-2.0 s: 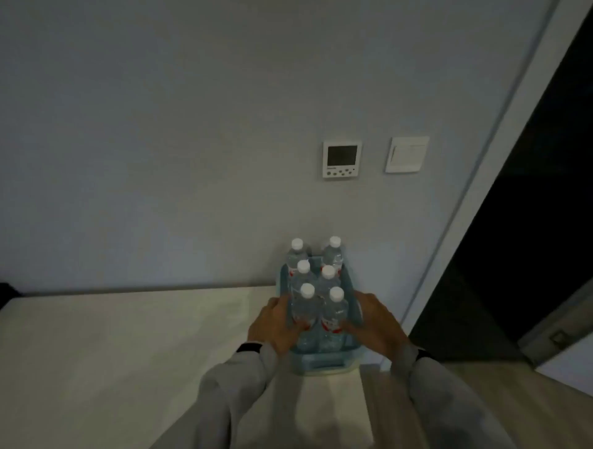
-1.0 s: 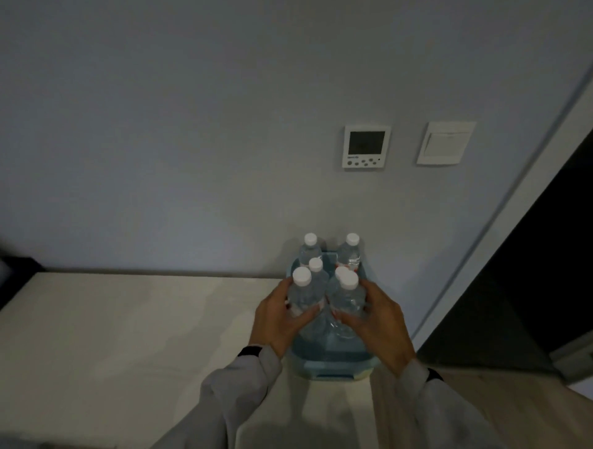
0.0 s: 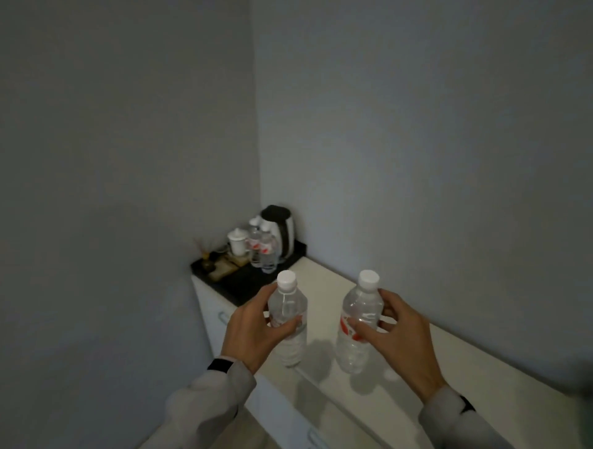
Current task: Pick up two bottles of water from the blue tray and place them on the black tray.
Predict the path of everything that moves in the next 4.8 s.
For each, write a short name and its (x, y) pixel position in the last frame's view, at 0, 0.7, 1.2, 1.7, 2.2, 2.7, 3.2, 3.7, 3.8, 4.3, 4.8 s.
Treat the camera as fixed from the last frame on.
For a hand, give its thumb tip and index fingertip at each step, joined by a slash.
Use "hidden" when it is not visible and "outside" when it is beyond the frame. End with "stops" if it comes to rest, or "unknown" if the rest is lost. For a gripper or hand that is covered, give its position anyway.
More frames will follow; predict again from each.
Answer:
clear water bottle with white cap and red label: (288, 321) (202, 232) (203, 222) (224, 232) (237, 238) (239, 239) stops
clear water bottle with white cap and red label: (359, 323) (241, 233) (230, 230) (242, 241) (249, 242) (252, 247) stops
left hand: (302, 321)/(286, 283) (209, 231)/(203, 213) (208, 222)/(210, 207) (230, 236)/(233, 220) (242, 239)/(245, 230) (245, 242)/(247, 232) (241, 239)/(248, 234) (245, 239)/(249, 232) stops
right hand: (351, 328)/(366, 292) (234, 237)/(246, 217) (224, 229)/(242, 219) (236, 238)/(252, 233) (242, 240)/(260, 237) (246, 247)/(262, 241) (253, 247)/(264, 240) stops

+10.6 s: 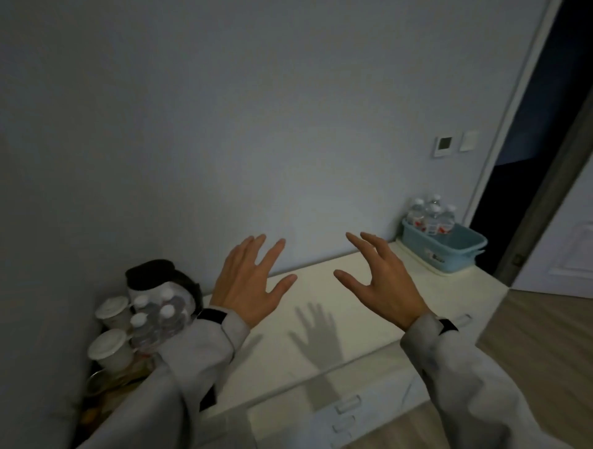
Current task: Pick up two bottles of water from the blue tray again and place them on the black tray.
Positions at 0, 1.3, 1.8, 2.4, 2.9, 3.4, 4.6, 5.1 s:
clear water bottle with white cap and red label: (432, 222) (432, 222) (432, 222) (432, 220) (437, 213) (437, 201) (224, 346) (142, 337)
clear water bottle with white cap and red label: (446, 223) (446, 223) (446, 223) (446, 218) (453, 208) (452, 192) (260, 300) (186, 314)
left hand: (291, 276)/(279, 240) (486, 195)/(471, 181) (450, 211)/(432, 203) (445, 216)/(426, 210) (450, 209)/(431, 204) (451, 195)/(429, 188) (243, 326)/(201, 315) (157, 324)/(126, 306)
right hand: (337, 272)/(349, 233) (506, 194)/(504, 179) (464, 210)/(458, 198) (446, 218)/(442, 208) (455, 206)/(448, 198) (455, 192)/(446, 179) (261, 306)/(244, 277) (177, 319)/(177, 288)

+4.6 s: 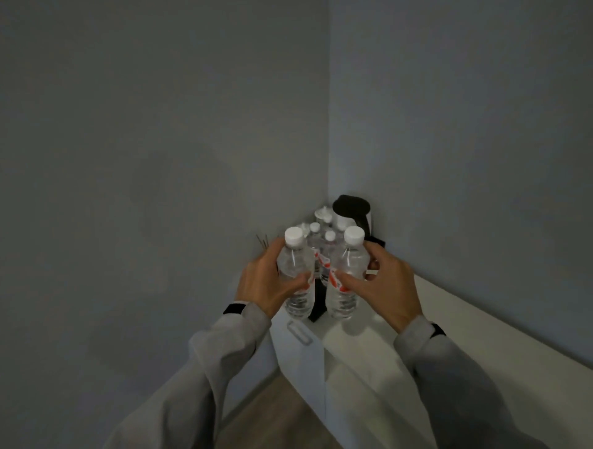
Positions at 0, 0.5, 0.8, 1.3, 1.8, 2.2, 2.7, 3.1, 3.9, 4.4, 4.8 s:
clear water bottle with white cap and red label: (296, 274) (289, 231) (291, 241) (293, 250) (298, 253) (298, 253) (299, 257) stops
clear water bottle with white cap and red label: (347, 273) (322, 244) (315, 252) (313, 267) stops
left hand: (312, 273)/(295, 238) (296, 230)/(292, 205) (293, 241)/(296, 219) (297, 249)/(300, 233) (301, 252)/(305, 239) (301, 251)/(305, 238) (296, 257)/(302, 238) (298, 255)/(304, 239) (299, 254)/(306, 238) stops
right hand: (335, 274)/(349, 243) (307, 237)/(329, 219) (300, 243)/(319, 229) (299, 256)/(320, 248) (303, 258)/(325, 252) (300, 256)/(320, 246) (305, 261)/(324, 254) (306, 259)/(323, 255) (308, 257)/(325, 253) (307, 256)/(319, 248) (307, 255)/(321, 249)

